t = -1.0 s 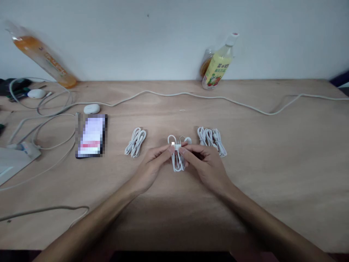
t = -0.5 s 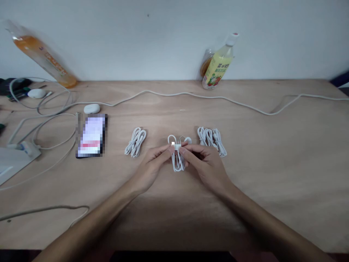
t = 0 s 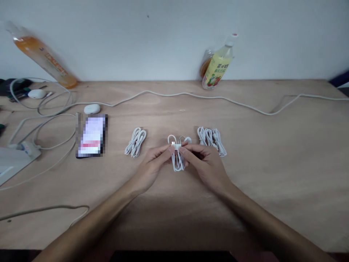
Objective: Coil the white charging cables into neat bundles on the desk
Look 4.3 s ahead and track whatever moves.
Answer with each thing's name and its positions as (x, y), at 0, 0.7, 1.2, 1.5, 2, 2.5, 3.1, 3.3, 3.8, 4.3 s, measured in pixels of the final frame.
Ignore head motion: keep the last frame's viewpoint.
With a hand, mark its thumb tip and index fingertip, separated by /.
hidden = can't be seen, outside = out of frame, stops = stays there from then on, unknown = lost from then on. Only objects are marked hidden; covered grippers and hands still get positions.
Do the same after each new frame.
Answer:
right hand: (179, 149)/(183, 165) (180, 149)/(179, 159) stops

